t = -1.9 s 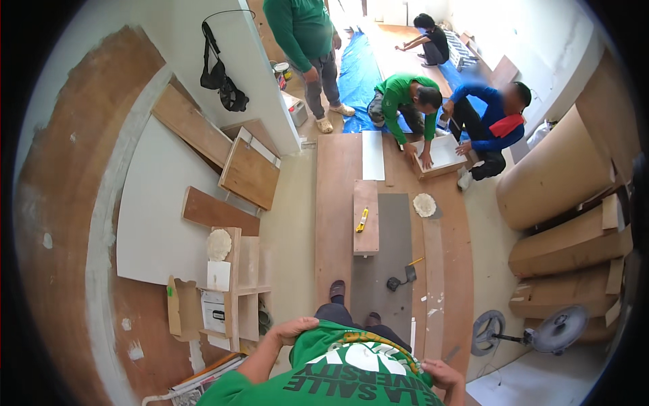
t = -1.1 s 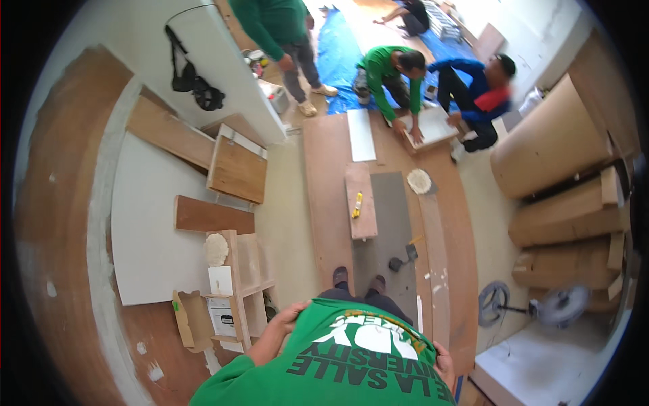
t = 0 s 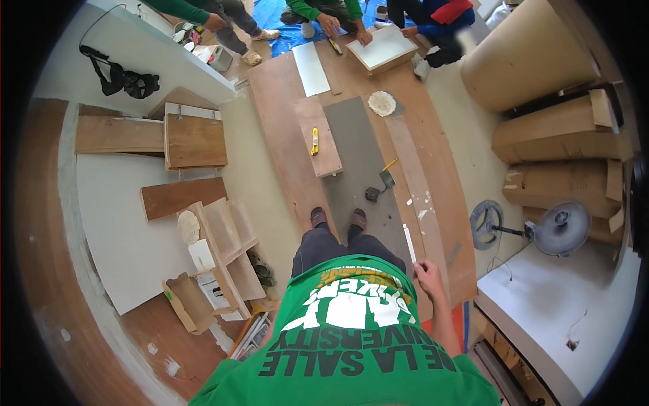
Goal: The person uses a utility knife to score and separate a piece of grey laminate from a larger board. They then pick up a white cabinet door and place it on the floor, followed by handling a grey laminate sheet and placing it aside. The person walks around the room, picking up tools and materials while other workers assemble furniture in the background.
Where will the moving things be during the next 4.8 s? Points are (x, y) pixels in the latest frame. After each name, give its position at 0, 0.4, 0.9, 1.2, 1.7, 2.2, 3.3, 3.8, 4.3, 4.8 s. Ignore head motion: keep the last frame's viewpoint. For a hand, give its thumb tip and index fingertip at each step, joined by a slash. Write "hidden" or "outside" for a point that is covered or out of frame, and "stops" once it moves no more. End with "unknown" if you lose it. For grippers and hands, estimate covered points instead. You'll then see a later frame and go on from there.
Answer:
left hand: (287, 294)/(289, 299) (316, 226)/(315, 225) (308, 252)/(307, 246) (322, 228)/(323, 223) (333, 202)/(331, 202) (331, 208)/(325, 209) (314, 239)/(314, 238) (311, 256)/(310, 253) (316, 203)/(314, 201) (309, 178)/(309, 177)
right hand: (415, 264)/(413, 267) (345, 190)/(344, 173) (363, 245)/(366, 242) (308, 338)/(315, 257) outside outside (330, 241)/(335, 241) (338, 253)/(343, 258) (351, 256)/(355, 256) (325, 165)/(330, 158)

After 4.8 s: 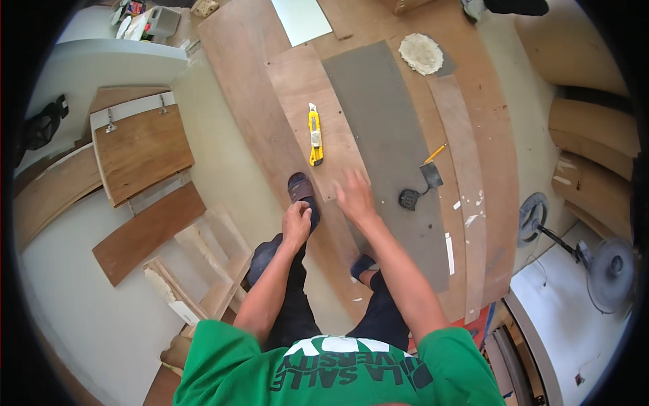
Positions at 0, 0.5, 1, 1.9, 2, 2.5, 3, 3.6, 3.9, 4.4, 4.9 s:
yellow utility knife: (315, 136) (338, 135) (356, 127) (346, 120) (346, 121) (360, 131) (382, 139) (386, 143) (358, 118) (331, 72) (329, 70)
left hand: (311, 203)/(310, 199) (284, 154)/(286, 146) (329, 204)/(326, 197) (349, 216)/(348, 212) (342, 206)/(341, 202) (340, 196)/(338, 192) (348, 200)/(343, 192) (349, 130)/(341, 115) (322, 110)/(304, 95) (326, 121)/(306, 101) (329, 121)/(310, 100)
right hand: (336, 185)/(346, 170) (331, 150)/(339, 137) (346, 129)/(354, 123) (346, 125)/(347, 123) (346, 127)/(345, 122) (356, 129)/(355, 126) (374, 140)/(381, 135) (384, 137)/(383, 143) (360, 117)/(361, 124) (331, 74)/(336, 80) (330, 73)/(335, 77)

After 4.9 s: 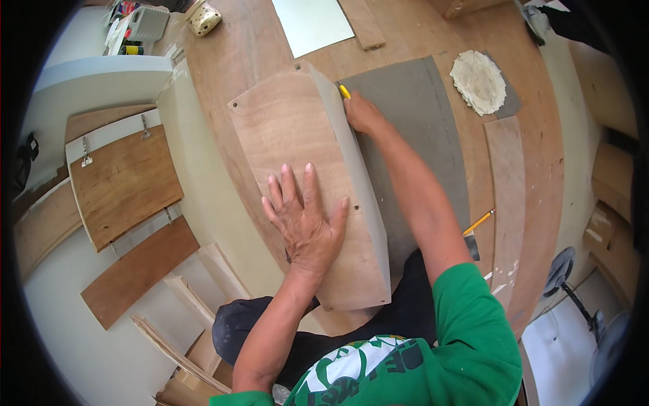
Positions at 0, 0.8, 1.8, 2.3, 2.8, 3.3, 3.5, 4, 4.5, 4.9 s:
yellow utility knife: (347, 95) (348, 96) (361, 131) (391, 202) (351, 95) (348, 93) (349, 94) (346, 99) (383, 210) (360, 114)
right hand: (347, 100)/(354, 104) (350, 101)/(355, 104) (360, 140)/(366, 142) (391, 202)/(394, 202) (350, 96)/(355, 105) (348, 97)/(354, 103) (350, 97)/(355, 101) (354, 114)/(353, 114) (385, 212)/(390, 213) (362, 118)/(368, 118)

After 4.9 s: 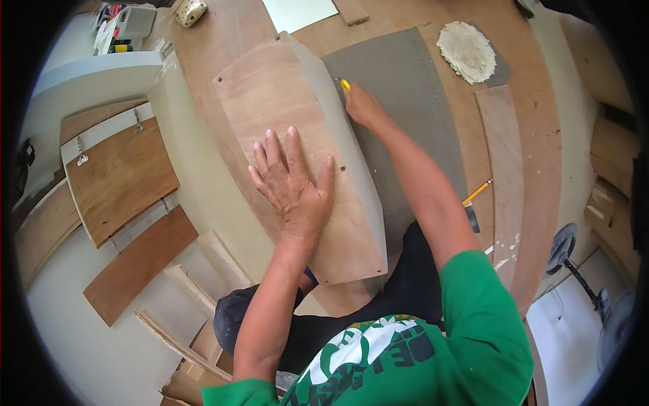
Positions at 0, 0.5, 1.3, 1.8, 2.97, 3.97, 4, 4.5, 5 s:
yellow utility knife: (347, 87) (335, 74) (374, 179) (339, 74) (374, 133) (347, 114) (352, 128) (393, 211) (338, 75)
right hand: (349, 91)/(355, 91) (336, 76)/(342, 77) (377, 182)/(379, 180) (340, 80)/(345, 82) (373, 141)/(378, 143) (354, 120)/(354, 120) (358, 134)/(359, 135) (392, 205)/(395, 207) (337, 80)/(344, 82)

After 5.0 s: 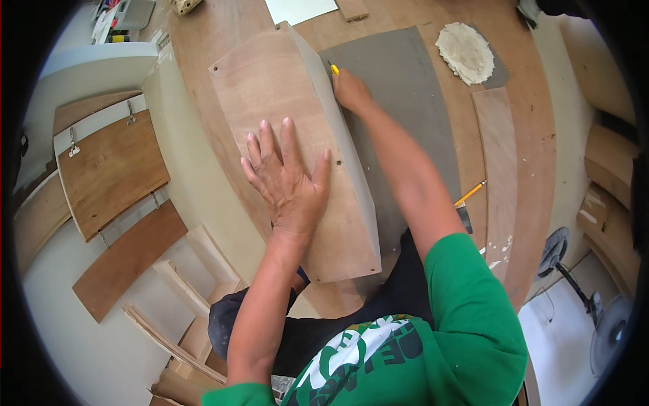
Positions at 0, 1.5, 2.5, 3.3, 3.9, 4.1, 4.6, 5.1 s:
yellow utility knife: (336, 72) (380, 131) (329, 63) (322, 61) (333, 77) (339, 97) (364, 167) (381, 217)
right hand: (334, 77)/(341, 80) (377, 138)/(383, 141) (335, 68)/(336, 69) (331, 71)/(331, 73) (337, 89)/(339, 89) (344, 110)/(346, 110) (369, 173)/(371, 173) (385, 221)/(387, 221)

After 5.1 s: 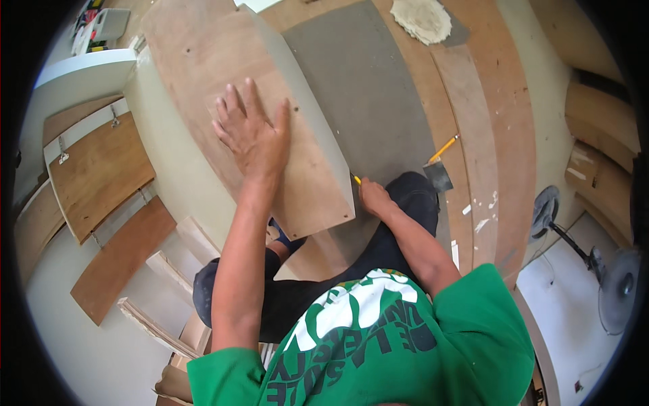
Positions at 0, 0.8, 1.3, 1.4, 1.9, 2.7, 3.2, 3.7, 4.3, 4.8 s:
yellow utility knife: (359, 182) (293, 44) (292, 42) (288, 40) (299, 53) (339, 140) (354, 177) (346, 182) (319, 215) (338, 172)
left hand: (286, 106)/(250, 83) (288, 117)/(250, 89) (289, 118)/(251, 88) (291, 119)/(251, 89) (290, 114)/(253, 88) (285, 102)/(248, 81) (278, 92)/(242, 72) (321, 142)/(322, 108) (316, 151)/(322, 119) (336, 141)/(330, 110)
right hand: (364, 185)/(366, 186) (298, 47)/(302, 50) (297, 47)/(299, 50) (295, 48)/(297, 50) (306, 63)/(305, 63) (346, 149)/(349, 148) (357, 185)/(360, 184) (346, 190)/(349, 191) (315, 216)/(315, 218) (330, 172)/(339, 177)

